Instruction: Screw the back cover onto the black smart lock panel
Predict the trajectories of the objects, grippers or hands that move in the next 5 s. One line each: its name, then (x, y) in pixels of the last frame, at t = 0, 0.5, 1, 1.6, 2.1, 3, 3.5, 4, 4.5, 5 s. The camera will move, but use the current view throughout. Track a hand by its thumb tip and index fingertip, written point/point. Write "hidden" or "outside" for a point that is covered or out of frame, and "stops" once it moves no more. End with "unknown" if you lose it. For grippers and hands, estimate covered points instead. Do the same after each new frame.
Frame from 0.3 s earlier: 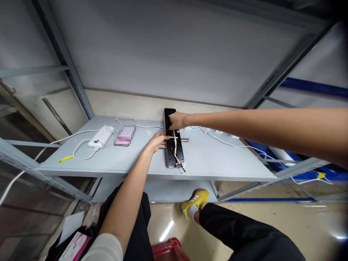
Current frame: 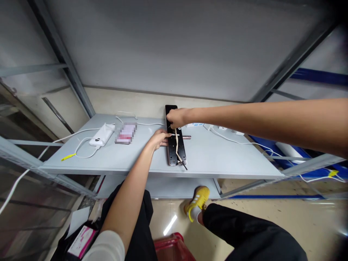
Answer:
right hand: (173, 128)/(175, 126) (173, 123)/(176, 126) (175, 122)/(170, 123) (169, 120)/(172, 121) (166, 119)/(169, 119) (169, 117)/(177, 117) (169, 118)/(172, 116) (173, 121)/(170, 117) (170, 117)/(179, 120) (172, 119)/(170, 118)

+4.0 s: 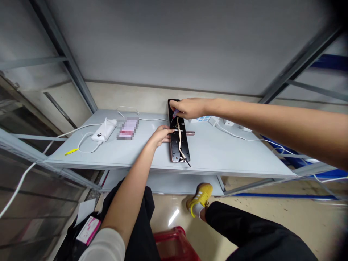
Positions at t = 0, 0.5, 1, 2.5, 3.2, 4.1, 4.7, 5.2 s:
purple-handled screwdriver: (175, 114) (177, 115) (175, 113) (183, 109) (202, 139) (204, 138) (210, 139) (205, 146)
left hand: (175, 131)/(170, 129) (176, 131)/(170, 129) (175, 131)/(170, 129) (174, 126)/(171, 128) (172, 123)/(169, 125) (171, 123)/(172, 125) (170, 122)/(169, 123) (174, 146)/(174, 141)
right hand: (177, 116)/(173, 112) (173, 112)/(183, 115) (175, 113)/(173, 113) (184, 102)/(188, 110) (205, 139)/(208, 142) (208, 140)/(210, 141) (213, 138)/(213, 134) (209, 144)/(215, 141)

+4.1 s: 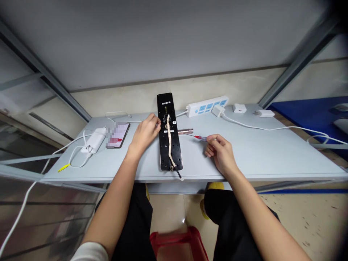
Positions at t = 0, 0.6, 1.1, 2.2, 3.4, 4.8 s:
purple-handled screwdriver: (201, 138) (205, 140) (196, 153) (166, 159) (164, 162) (159, 165)
left hand: (159, 124)/(161, 126) (159, 123)/(159, 125) (165, 152)/(165, 145) (169, 155)/(168, 145) stops
right hand: (206, 140)/(209, 141) (209, 139)/(209, 134) (199, 151)/(209, 144) (167, 162)/(168, 149) (164, 165)/(165, 153) (159, 165)/(162, 161)

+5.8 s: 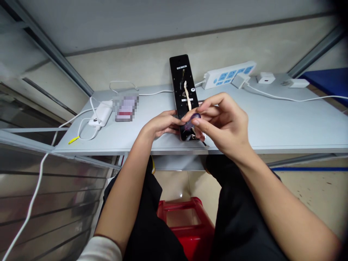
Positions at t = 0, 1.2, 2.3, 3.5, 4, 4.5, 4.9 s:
purple-handled screwdriver: (190, 123) (192, 122) (192, 120) (202, 117) (225, 113) (225, 115) (223, 117)
left hand: (186, 124)/(188, 119) (186, 125)/(188, 118) (186, 124)/(186, 119) (182, 135)/(184, 134) (183, 134)/(182, 135) (175, 131)/(176, 130) (162, 125)/(167, 125)
right hand: (191, 125)/(199, 113) (195, 121)/(191, 113) (198, 117)/(189, 112) (208, 108)/(203, 100) (239, 98)/(233, 91) (234, 104)/(229, 97) (232, 106)/(224, 100)

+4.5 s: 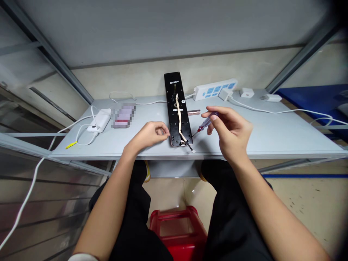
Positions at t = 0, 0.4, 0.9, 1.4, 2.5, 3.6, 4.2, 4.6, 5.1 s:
purple-handled screwdriver: (204, 125) (202, 126) (200, 127) (198, 129) (199, 131) (200, 126) (200, 126) (199, 126) (202, 123)
left hand: (167, 137)/(167, 137) (156, 132)/(161, 132) (155, 129)/(158, 129) (153, 129)/(155, 130) (152, 127)/(157, 127) (155, 121)/(161, 117) (187, 134)/(189, 137) (186, 137)/(190, 139) (188, 138)/(190, 140)
right hand: (210, 116)/(207, 110) (208, 118)/(203, 113) (202, 123)/(205, 121) (203, 127)/(201, 123) (201, 123)/(202, 117) (206, 119)/(199, 117) (207, 120)/(201, 116) (203, 122)/(202, 117) (210, 116)/(202, 113)

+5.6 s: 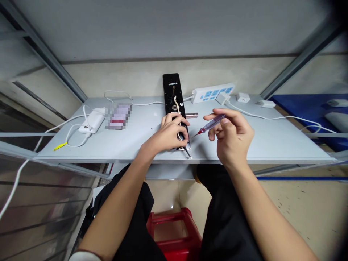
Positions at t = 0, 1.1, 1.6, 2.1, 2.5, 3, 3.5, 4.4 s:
purple-handled screwdriver: (208, 126) (207, 126) (208, 128) (208, 121) (181, 113) (178, 113) (177, 113) (169, 116)
left hand: (185, 141)/(186, 143) (149, 134)/(150, 136) (146, 131)/(152, 131) (146, 131)/(151, 130) (163, 128)/(165, 125) (167, 131)/(169, 127) (167, 131)/(169, 127) (168, 131)/(166, 124)
right hand: (221, 116)/(215, 113) (218, 115)/(213, 114) (219, 115)/(214, 114) (221, 109)/(216, 108) (186, 103)/(184, 101) (181, 103)/(179, 101) (181, 104)/(179, 103) (170, 109)/(174, 108)

